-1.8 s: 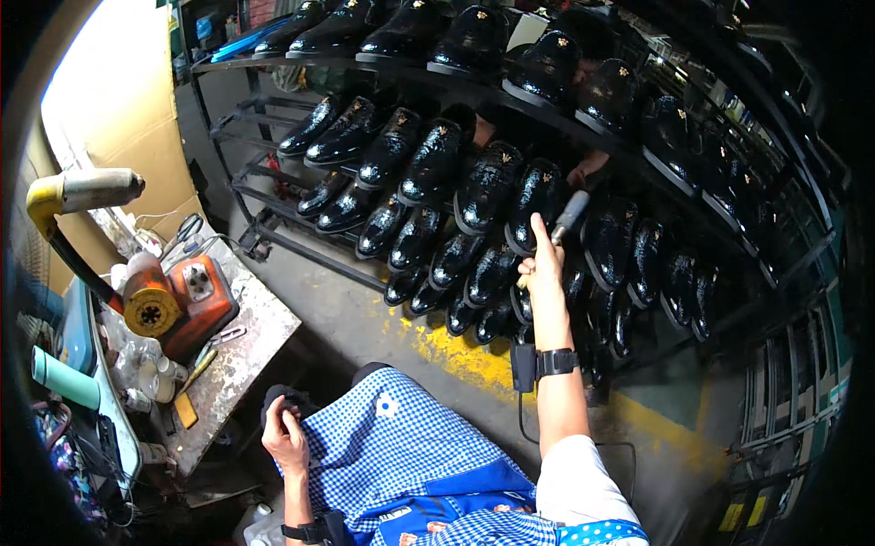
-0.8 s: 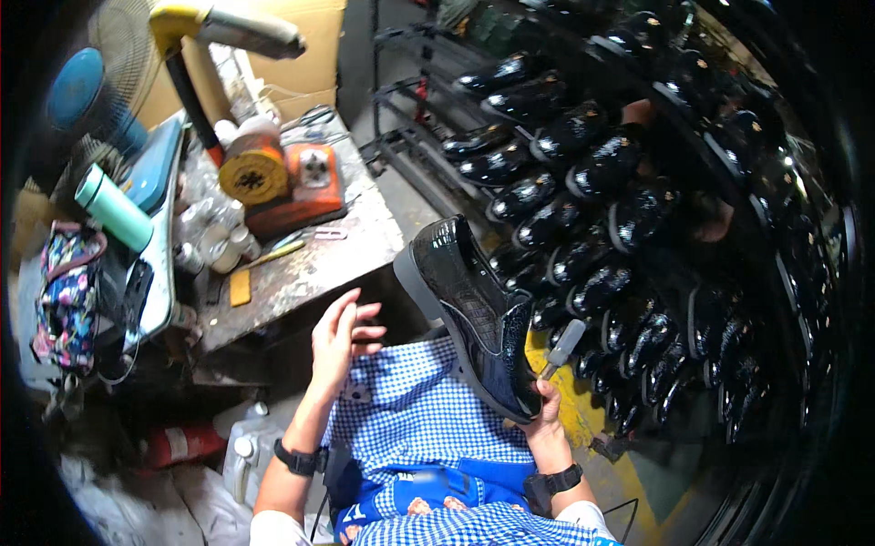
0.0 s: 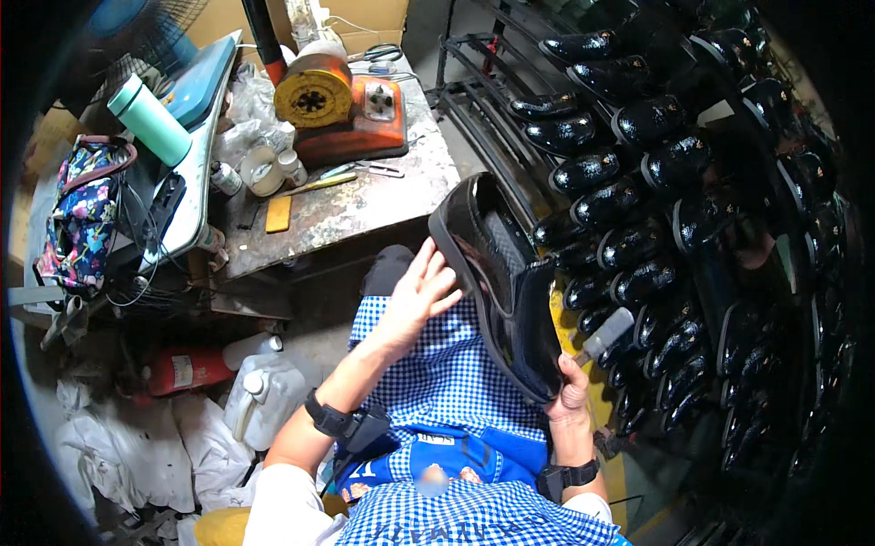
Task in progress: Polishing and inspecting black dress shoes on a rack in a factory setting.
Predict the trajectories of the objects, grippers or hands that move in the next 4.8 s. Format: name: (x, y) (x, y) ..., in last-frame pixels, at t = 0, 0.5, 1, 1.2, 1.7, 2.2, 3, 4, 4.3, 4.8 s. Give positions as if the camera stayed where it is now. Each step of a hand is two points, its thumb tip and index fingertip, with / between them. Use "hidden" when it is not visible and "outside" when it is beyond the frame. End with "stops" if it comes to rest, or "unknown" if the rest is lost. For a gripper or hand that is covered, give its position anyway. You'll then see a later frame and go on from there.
gray-tipped polishing tool: (597, 344) (574, 337) (525, 331) (530, 325) (522, 341) (624, 361) (612, 374) (581, 335) (609, 347) (590, 283)
glossy black dress shoe: (499, 287) (484, 283) (494, 305) (498, 306) (505, 307) (577, 305) (732, 288) stops
glossy black dress shoe: (706, 222) (706, 222) (706, 222) (706, 222) (706, 222) (706, 222) (708, 208) (559, 250) (579, 237) (515, 179)
left hand: (444, 268)/(435, 239) (495, 292)/(450, 273) (500, 343)/(462, 288) (503, 350)/(468, 294) (501, 354)/(470, 296) (542, 359)/(547, 279) (706, 231)/(694, 183) (501, 291)/(527, 249) (536, 286)/(538, 234) (518, 216)/(494, 184)
right hand: (563, 356)/(538, 336) (537, 349)/(514, 337) (551, 347)/(552, 325) (546, 347)/(549, 326) (557, 351)/(558, 333) (614, 379)/(614, 369) (605, 388)/(596, 388) (569, 354)/(562, 343) (565, 342)/(573, 326) (526, 279)/(564, 240)

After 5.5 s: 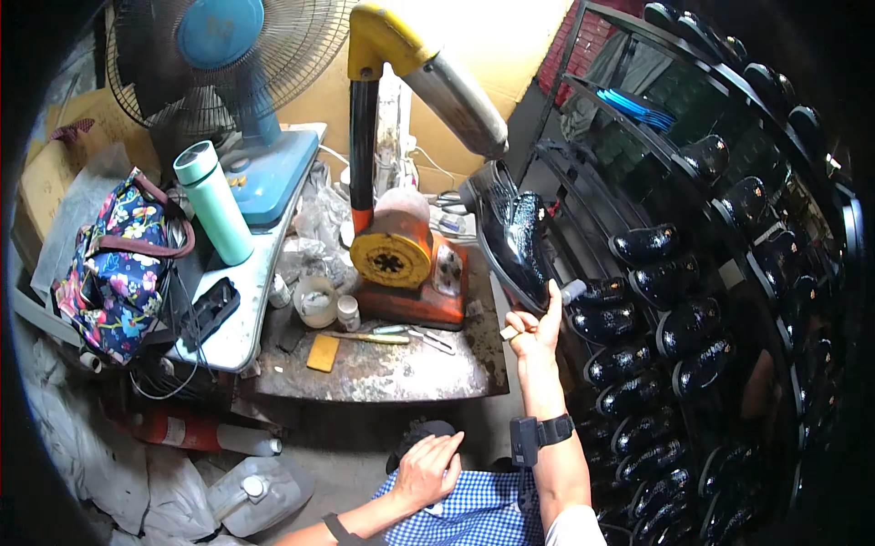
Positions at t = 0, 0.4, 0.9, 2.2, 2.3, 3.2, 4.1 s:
gray-tipped polishing tool: (563, 296) (555, 263) (579, 382) (597, 532) (581, 543) (698, 472) (569, 493)
glossy black dress shoe: (517, 239) (504, 212) (529, 321) (499, 534) (496, 543) (721, 431) (721, 431)
left hand: (456, 456)/(460, 435) (452, 455)/(456, 434) (448, 454)/(451, 433) (456, 489)/(472, 487) (452, 494)/(467, 496) (459, 472)/(470, 466) (676, 383)/(654, 376)
right hand: (556, 281)/(528, 283) (546, 245)/(510, 249) (582, 387)/(556, 392) outside/(574, 513) outside/(554, 529) (694, 454)/(670, 452) (553, 488)/(545, 490)

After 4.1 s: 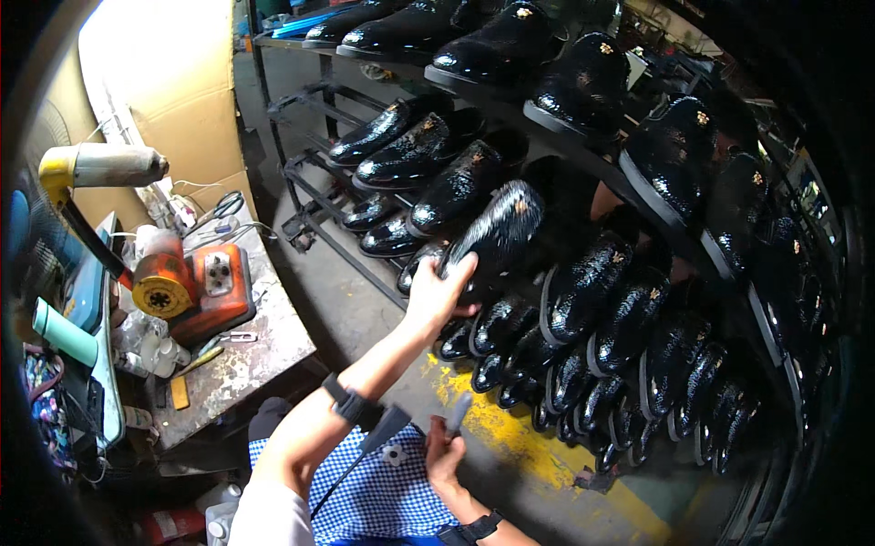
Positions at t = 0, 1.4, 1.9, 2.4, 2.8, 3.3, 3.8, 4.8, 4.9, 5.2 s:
gray-tipped polishing tool: (457, 418) (388, 445) (377, 449) (375, 457) (407, 420) (407, 415) (499, 390) (453, 422) (452, 421) (472, 425)
glossy black dress shoe: (495, 243) (341, 434) (351, 436) (354, 433) (353, 435) (357, 433) (344, 414) (530, 239) stops
glossy black dress shoe: (458, 188) (458, 188) (458, 188) (458, 188) (458, 188) (458, 188) (458, 188) (471, 172) (471, 173) (466, 195)
left hand: (472, 258)/(454, 261) (345, 488)/(315, 453) (346, 488)/(319, 451) (345, 489)/(320, 451) (342, 487)/(318, 446) (345, 490)/(322, 449) (301, 456)/(317, 443) (476, 193)/(439, 160) (475, 196)/(441, 163) (449, 241)/(424, 206)
right hand: (433, 420)/(427, 426) (421, 468)/(408, 446) (407, 466)/(395, 447) (408, 475)/(390, 458) (434, 445)/(427, 424) (426, 445)/(416, 427) (495, 421)/(503, 401) (446, 445)/(459, 431) (444, 445)/(458, 430) (456, 443)/(475, 425)

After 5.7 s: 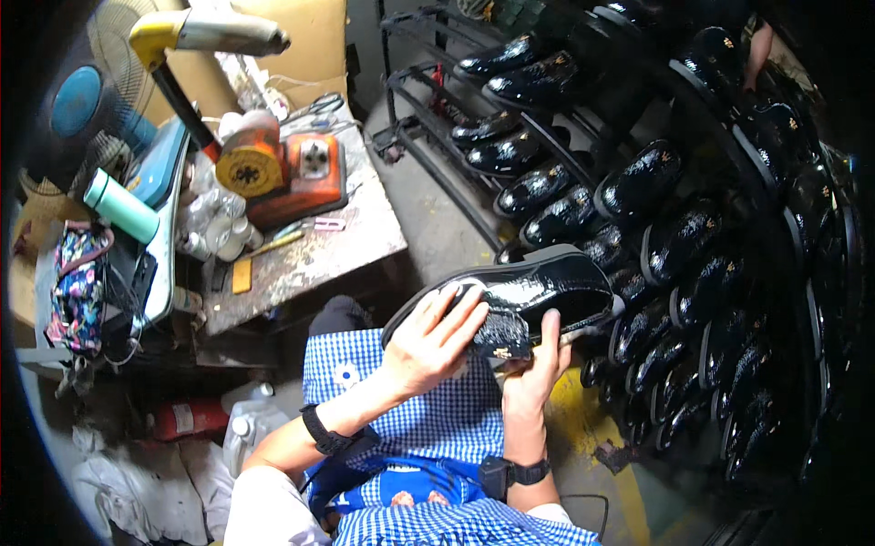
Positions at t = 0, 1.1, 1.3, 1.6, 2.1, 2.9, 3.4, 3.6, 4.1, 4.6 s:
gray-tipped polishing tool: (595, 321) (577, 322) (580, 346) (552, 346) (506, 341) (512, 343) (523, 337) (515, 337) stops
glossy black dress shoe: (506, 307) (475, 349) (483, 335) (467, 326) (506, 195) (599, 140) stops
glossy black dress shoe: (535, 79) (535, 79) (535, 79) (535, 79) (535, 79) (554, 80) (492, 164) (484, 221) (450, 275) (471, 214)
left hand: (463, 346)/(478, 302) (419, 411)/(400, 349) (426, 405)/(416, 359) (433, 394)/(424, 354) (484, 232)/(478, 161) (554, 104)/(521, 70) (470, 209)/(446, 160) (429, 266)/(425, 216) (401, 299)/(398, 274) (428, 260)/(419, 208)
right hand: (555, 326)/(547, 317) (526, 353)/(520, 331) (509, 358)/(525, 341) (487, 360)/(496, 342) (485, 355)/(487, 357) (493, 356)/(498, 353) (501, 350)/(501, 357) (494, 353)/(498, 356) (497, 351)/(508, 343) (492, 350)/(495, 356)

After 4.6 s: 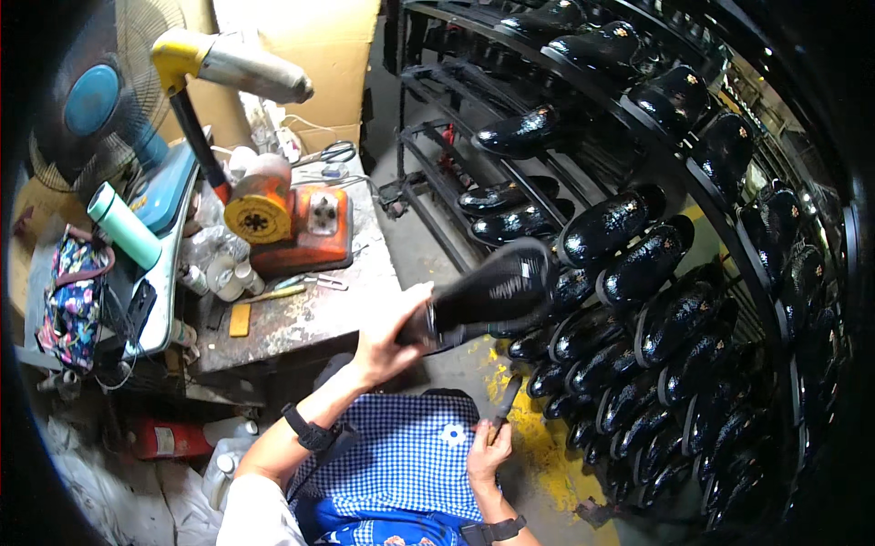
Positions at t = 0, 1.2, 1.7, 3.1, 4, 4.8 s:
gray-tipped polishing tool: (505, 405) (511, 403) (509, 403) (475, 410) (404, 181) (427, 177)
glossy black dress shoe: (479, 298) (566, 178) stops
glossy black dress shoe: (522, 131) (496, 133) (458, 257) (402, 333) (332, 166) (345, 151)
left hand: (432, 337)/(429, 289) (479, 146)/(466, 154) (407, 310)/(397, 291) (398, 377)/(391, 362) (364, 387)/(363, 376) (361, 390)/(361, 379)
right hand: (484, 419)/(486, 424) (493, 414)/(496, 416) (489, 418)/(491, 423) (418, 427)/(456, 390) (382, 187)/(373, 188) (395, 185)/(387, 185)

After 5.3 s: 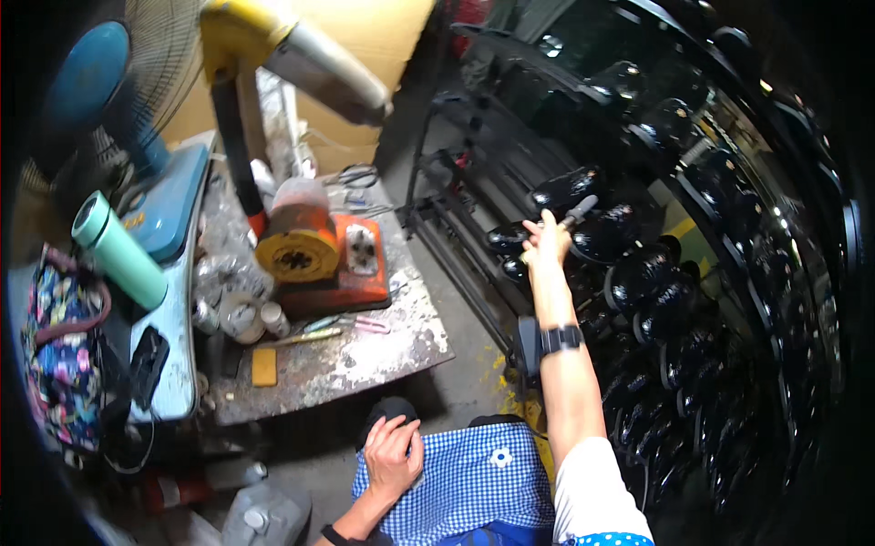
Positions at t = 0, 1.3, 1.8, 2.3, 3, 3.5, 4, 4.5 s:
gray-tipped polishing tool: (573, 217) (517, 398) (513, 396) (504, 399) (485, 407) (490, 411) (495, 410) (512, 399)
right hand: (546, 205)/(546, 218) (516, 420)/(524, 399) (515, 421)/(523, 400) (510, 421)/(515, 401) (492, 429)/(502, 407) (500, 435)/(511, 414) (504, 434)/(512, 415) (514, 425)/(520, 407)

